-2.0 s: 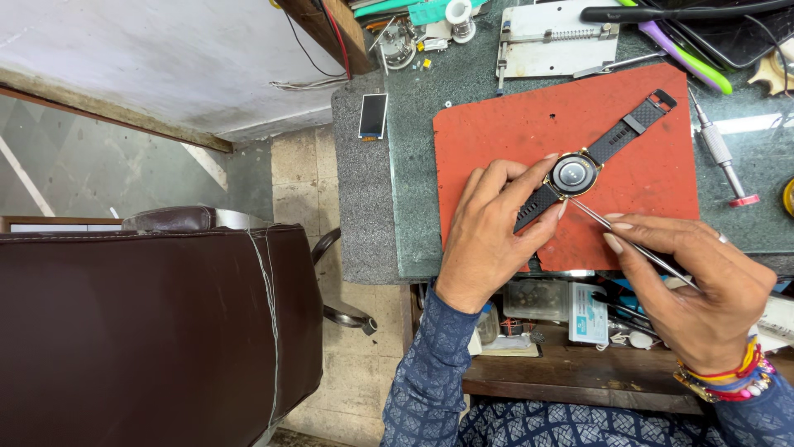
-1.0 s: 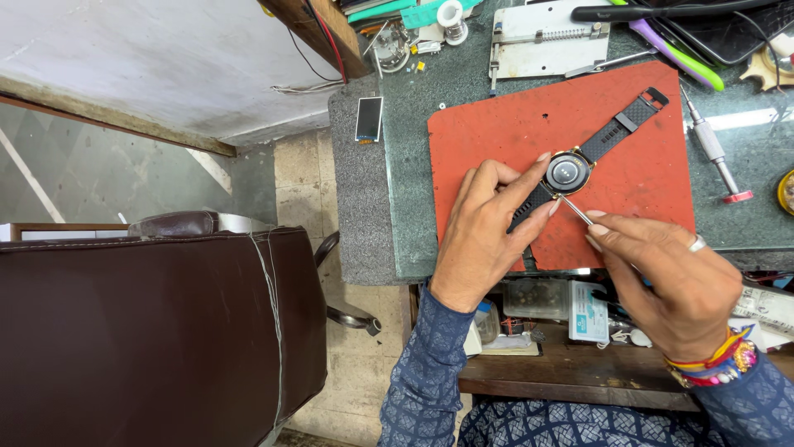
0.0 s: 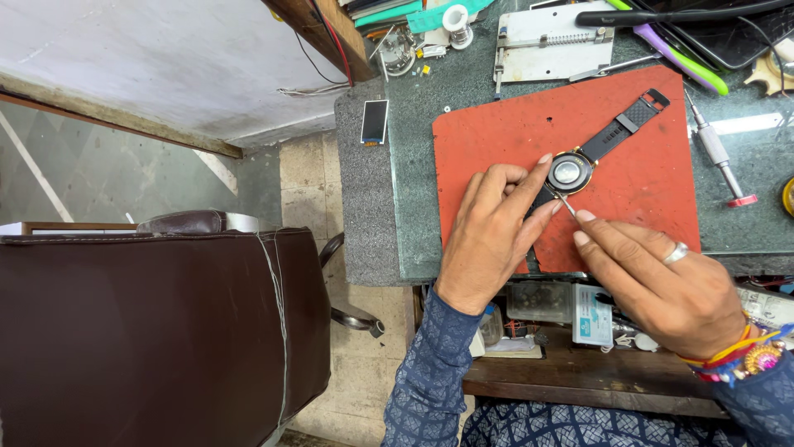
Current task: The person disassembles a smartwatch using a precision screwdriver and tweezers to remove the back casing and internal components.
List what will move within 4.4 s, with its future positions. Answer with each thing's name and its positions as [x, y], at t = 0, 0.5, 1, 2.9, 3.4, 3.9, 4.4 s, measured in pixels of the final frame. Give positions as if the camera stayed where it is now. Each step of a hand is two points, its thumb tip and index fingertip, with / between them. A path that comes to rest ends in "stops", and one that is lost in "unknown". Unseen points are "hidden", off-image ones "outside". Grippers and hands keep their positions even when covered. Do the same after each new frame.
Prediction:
black and gold smartwatch: [568, 173] [568, 175] [563, 178] [564, 194] [574, 205] [576, 208] [585, 210]
long metal tweezers: [578, 217] [638, 167] [621, 148] [749, 165] stops
left hand: [556, 210]/[548, 154] [556, 211]/[549, 158] [553, 214]/[542, 160] [571, 219]/[557, 166] [569, 225]/[569, 175] [566, 224]/[574, 182] [563, 222]/[581, 186]
right hand: [602, 250]/[588, 229] [619, 162]/[620, 147] [601, 140]/[606, 126] [758, 173]/[737, 149] [623, 193]/[602, 174] [625, 201]/[603, 182] [623, 210]/[610, 196]

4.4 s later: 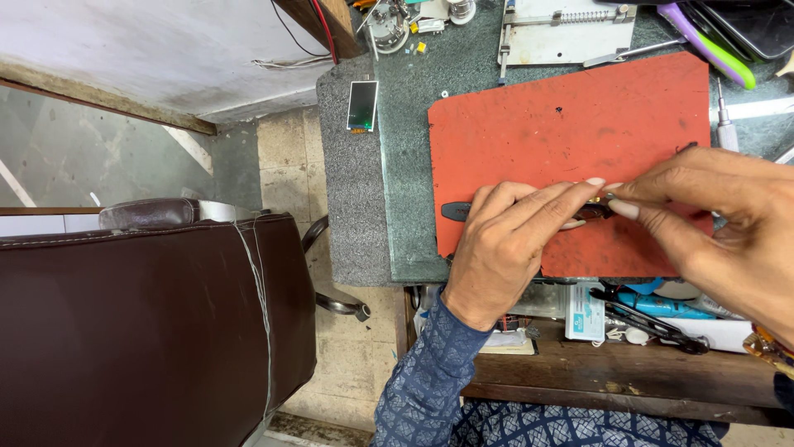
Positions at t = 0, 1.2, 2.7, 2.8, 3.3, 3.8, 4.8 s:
black and gold smartwatch: [592, 209] [592, 210] [585, 224] [586, 221] [576, 191] [578, 188] [587, 198]
small thin metal blade: [609, 196] hidden hidden hidden [693, 236] [625, 188] [618, 198]
left hand: [567, 219]/[590, 183] [560, 220]/[598, 184] [550, 221]/[590, 199] [548, 224]/[593, 193] [563, 201]/[575, 157] [589, 212]/[572, 158] [589, 232]/[578, 164]
right hand: [631, 208]/[618, 193] [639, 221]/[624, 194] [628, 234]/[612, 221] [632, 230]/[610, 216] [686, 260]/[696, 231] [634, 198]/[642, 181] [627, 206]/[634, 182]

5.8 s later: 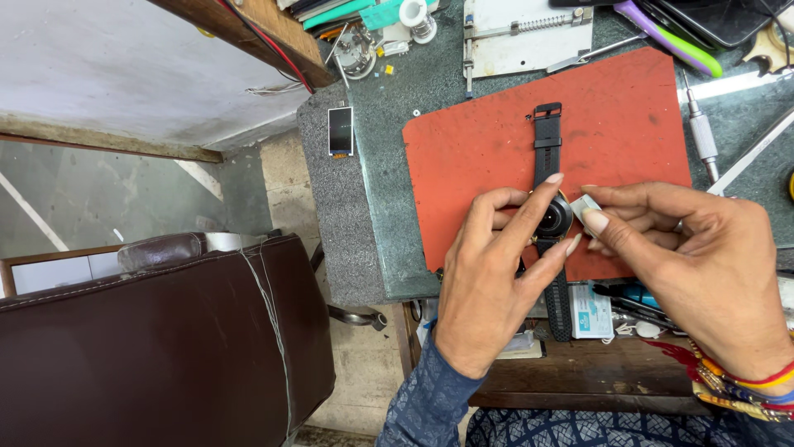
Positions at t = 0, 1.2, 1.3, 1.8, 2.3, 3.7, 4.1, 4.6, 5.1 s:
small thin metal blade: [584, 209] [565, 213] [567, 213] hidden hidden [574, 219] stops
left hand: [572, 247]/[556, 178] [559, 231]/[530, 176] [560, 234]/[531, 178] [555, 236]/[528, 178] [531, 215]/[525, 185] [555, 234]/[538, 183] [560, 243]/[543, 185] [538, 237]/[547, 187] [525, 234]/[553, 191]
right hand: [597, 219]/[591, 192] [582, 224]/[587, 202] [577, 220]/[586, 199] [581, 229]/[586, 207] [580, 228]/[573, 216] [595, 227]/[596, 204] [591, 229]/[599, 207] [594, 223]/[597, 211] [603, 220]/[598, 206]

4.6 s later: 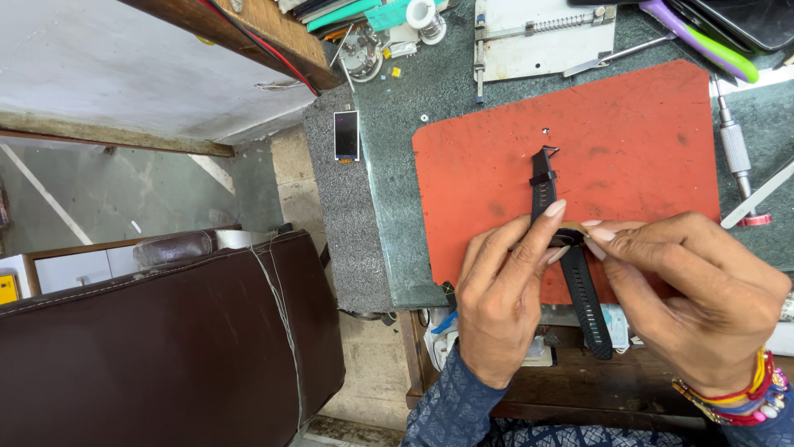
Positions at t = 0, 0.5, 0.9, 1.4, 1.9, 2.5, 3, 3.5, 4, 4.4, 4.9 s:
left hand: [549, 252]/[559, 203] [536, 248]/[565, 207] [534, 250]/[563, 210] [534, 250]/[563, 213] [531, 249]/[562, 209] [540, 255]/[556, 202] [533, 250]/[555, 202] [529, 252]/[557, 206] [528, 252]/[558, 206] [530, 255]/[546, 211] [536, 257]/[552, 233]
right hand: [609, 240]/[612, 228] [618, 237]/[613, 223] [622, 231]/[611, 223] [610, 250]/[599, 236] [607, 247]/[599, 233] [612, 234]/[606, 217] [612, 230]/[604, 228] [611, 229]/[604, 223] [600, 239]/[593, 235] [596, 238]/[591, 235] [592, 236]/[590, 235]

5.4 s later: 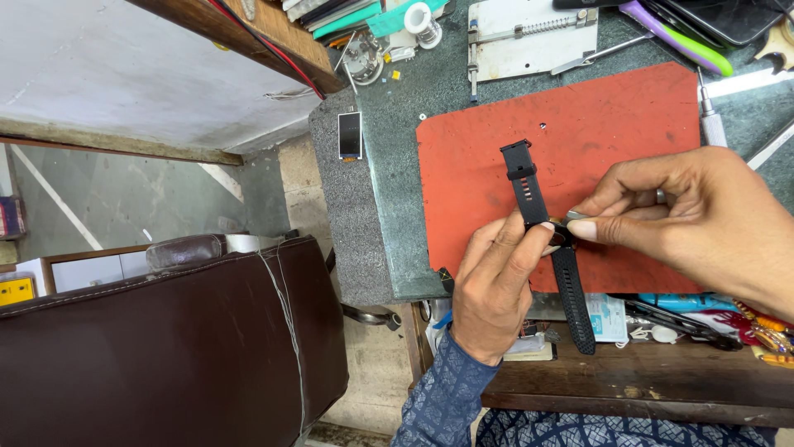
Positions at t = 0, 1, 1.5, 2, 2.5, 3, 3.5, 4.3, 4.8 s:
black and gold smartwatch: [556, 233] [556, 235] [556, 234] [557, 234] [556, 237] [555, 215] [551, 220] [546, 225] [546, 232]
small thin metal blade: [574, 216] [575, 216] [575, 216] [575, 214] [572, 215] [567, 200] [562, 206] [565, 209] [566, 221]
left hand: [532, 247]/[547, 220] [524, 245]/[542, 222] [529, 246]/[545, 223] [530, 247]/[548, 219] [553, 252]/[545, 217] [559, 235]/[534, 202] [560, 240]/[534, 210] [553, 244]/[520, 213] [534, 240]/[533, 192]
right hand: [578, 226]/[577, 227] [577, 227]/[583, 227] [578, 226]/[583, 227] [580, 224]/[584, 224] [577, 227]/[577, 223] [581, 210]/[583, 193] [577, 218]/[579, 206] [566, 221]/[569, 224] [578, 231]/[579, 217]

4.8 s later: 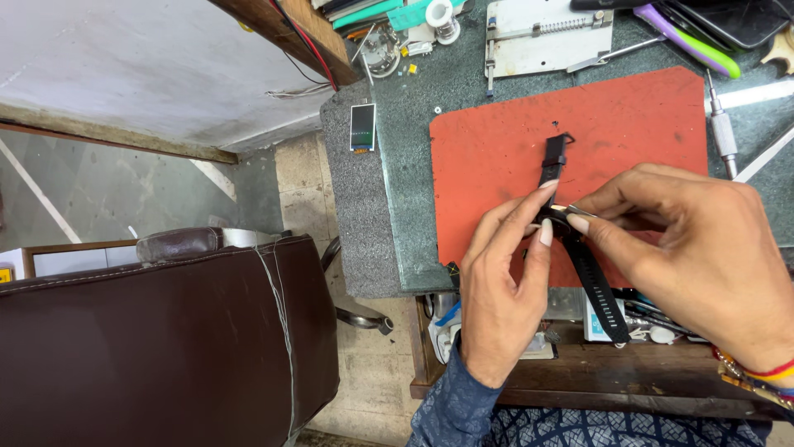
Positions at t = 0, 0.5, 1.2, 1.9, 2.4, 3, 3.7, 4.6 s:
black and gold smartwatch: [558, 221] [563, 198] [553, 198] [553, 199] [554, 201] [556, 201] [567, 199] [564, 201]
small thin metal blade: [577, 211] [573, 194] [568, 195] [563, 196] [566, 197] [569, 199] [585, 199] hidden
left hand: [547, 228]/[548, 181] [549, 211]/[557, 179] [554, 213]/[548, 181] [558, 214]/[551, 181] [563, 217]/[553, 182] stops
right hand: [590, 221]/[589, 208] [604, 203]/[590, 185] [605, 201]/[590, 185] [595, 206]/[587, 187] [596, 208]/[588, 190] [600, 211]/[591, 190] [614, 211]/[607, 191] [611, 218]/[598, 204]

